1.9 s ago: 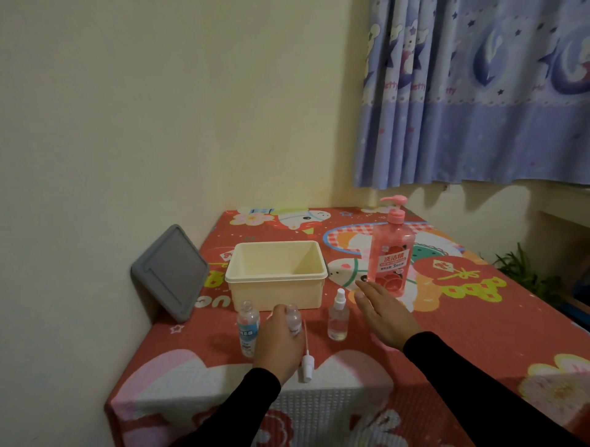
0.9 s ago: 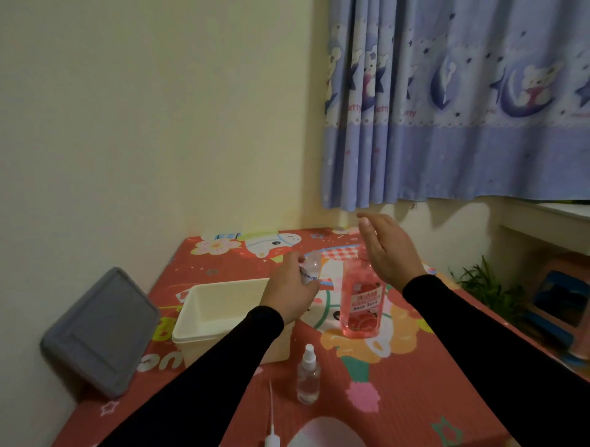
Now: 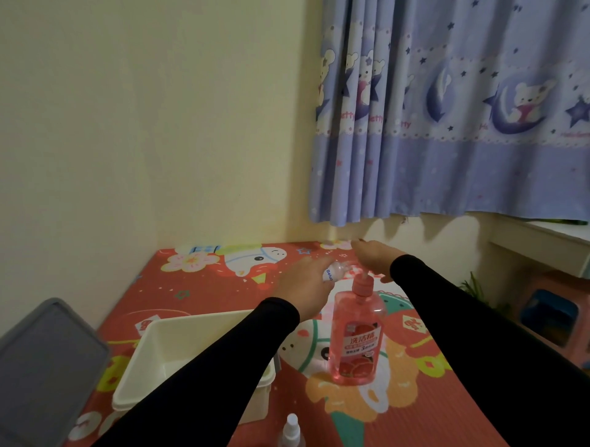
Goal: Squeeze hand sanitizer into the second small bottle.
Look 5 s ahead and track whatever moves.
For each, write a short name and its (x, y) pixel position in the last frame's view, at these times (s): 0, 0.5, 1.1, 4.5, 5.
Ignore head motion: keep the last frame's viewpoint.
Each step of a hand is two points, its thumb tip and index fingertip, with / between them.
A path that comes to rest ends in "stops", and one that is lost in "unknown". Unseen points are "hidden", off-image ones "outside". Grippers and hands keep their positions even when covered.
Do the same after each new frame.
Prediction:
right hand: (361, 245)/(359, 254) (351, 246)/(352, 253) (345, 244)/(342, 255) (349, 250)/(347, 258) (347, 249)/(346, 258)

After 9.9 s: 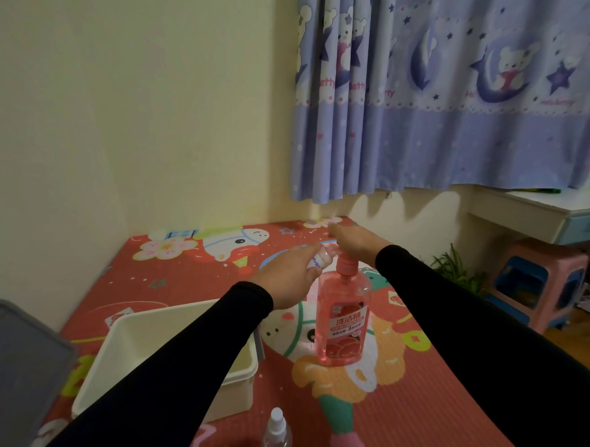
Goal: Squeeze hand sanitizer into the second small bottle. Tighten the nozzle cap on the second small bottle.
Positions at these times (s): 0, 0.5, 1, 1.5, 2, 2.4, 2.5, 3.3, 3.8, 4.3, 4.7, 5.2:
small slim spray bottle with white label: (319, 260) (318, 260) (319, 260) (318, 260) (318, 262) (319, 263) (319, 261) (318, 257) (311, 263) (297, 269) (275, 296) (229, 359)
left hand: (320, 262)/(322, 242) (321, 263)/(325, 246) (321, 264)/(324, 249) (321, 263)/(323, 244) (322, 263)/(324, 247) (321, 266)/(322, 248) (322, 263)/(323, 244) (322, 258)/(323, 240) (318, 266)/(317, 250) (306, 272)/(304, 252) (287, 292)/(282, 273) (247, 352)/(236, 327)

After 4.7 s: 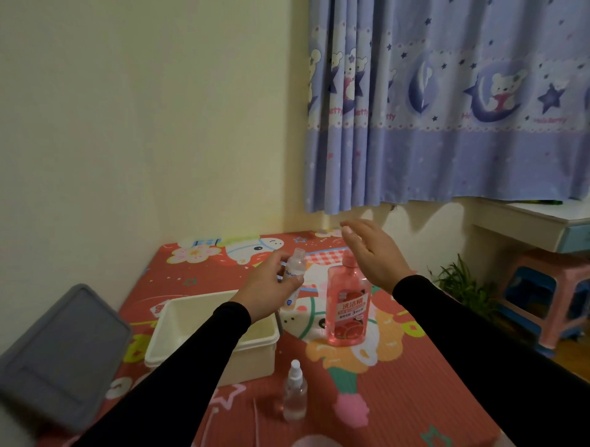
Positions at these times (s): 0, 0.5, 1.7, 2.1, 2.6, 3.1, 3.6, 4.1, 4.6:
small slim spray bottle with white label: (293, 277) (261, 316) (226, 346) (228, 344) (236, 347) (244, 345) (246, 347) stops
white spray nozzle cap with tube: hidden outside outside (278, 315) (310, 262) (274, 286) (257, 306) (261, 302) (260, 301)
left hand: (303, 273)/(298, 260) (274, 310)/(266, 295) (236, 342)/(228, 325) (238, 339)/(230, 323) (247, 346)/(240, 329) (255, 344)/(249, 326) (258, 340)/(258, 321) (263, 336)/(262, 314) (259, 331)/(268, 313)
right hand: (346, 229)/(341, 226) (315, 301)/(313, 284) outside (276, 319)/(271, 307) (309, 258)/(303, 253) (274, 287)/(269, 279) (261, 306)/(250, 298) (255, 303)/(258, 301) (260, 302)/(252, 298)

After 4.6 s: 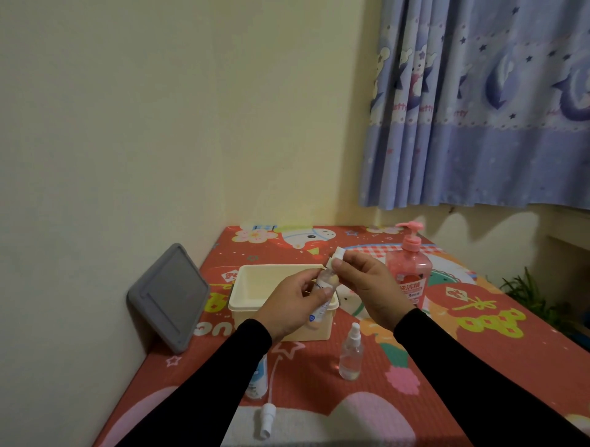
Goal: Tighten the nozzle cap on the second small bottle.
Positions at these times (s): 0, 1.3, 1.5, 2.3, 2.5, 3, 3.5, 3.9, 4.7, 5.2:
small slim spray bottle with white label: (321, 299) (321, 291) (319, 290) (314, 289) (319, 293) (315, 287) (318, 293) (320, 295) (321, 293) (316, 320)
white spray nozzle cap with tube: (336, 259) (335, 256) (334, 255) (329, 256) (334, 258) (333, 260) (332, 259) (333, 257) (334, 259) (320, 287)
left hand: (331, 286)/(339, 273) (334, 284)/(334, 264) (332, 284)/(332, 265) (327, 281)/(321, 264) (330, 286)/(326, 268) (327, 286)/(322, 270) (327, 285)/(327, 277) (327, 284)/(335, 280) (333, 286)/(330, 291) (325, 312)/(315, 306)
right hand: (333, 262)/(325, 260) (333, 251)/(321, 258) (332, 254)/(325, 261) (327, 257)/(326, 256) (324, 256)/(321, 258) (323, 259)/(329, 266) (327, 259)/(320, 264) (327, 256)/(319, 261) (325, 257)/(323, 272) (337, 278)/(335, 268)

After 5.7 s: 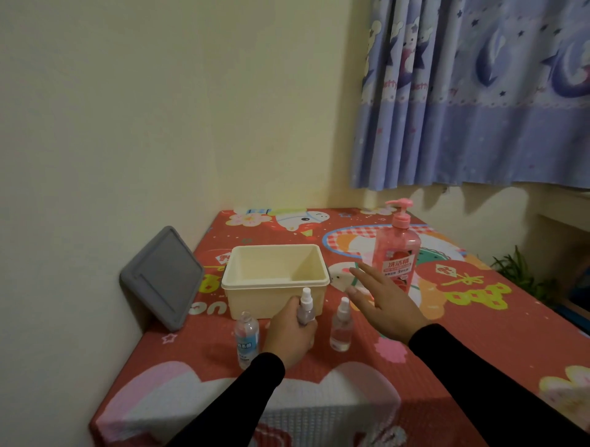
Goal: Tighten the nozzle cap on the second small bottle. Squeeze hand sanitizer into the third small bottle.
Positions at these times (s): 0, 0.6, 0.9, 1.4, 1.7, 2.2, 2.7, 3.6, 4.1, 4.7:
small clear bottle with blue label: (247, 341) (247, 341) (247, 341) (235, 352) (233, 349) (253, 293) (341, 210) (379, 191) (379, 195) (383, 194)
left hand: (313, 320)/(308, 318) (310, 292)/(305, 274) (269, 278)/(259, 258) (262, 323)/(245, 308) (258, 325)/(254, 327) (263, 293)/(258, 272) (340, 231)/(331, 218) (382, 214)/(379, 195) (382, 219)/(380, 200) (385, 216)/(383, 197)
right hand: (349, 288)/(350, 266) (348, 287)/(351, 264) (336, 280)/(339, 259) (320, 273)/(323, 249) (322, 272)/(325, 249) (346, 241)/(349, 224) (382, 194)/(387, 184) (401, 176)/(399, 192) (385, 192)/(389, 202) (382, 189)/(382, 204)

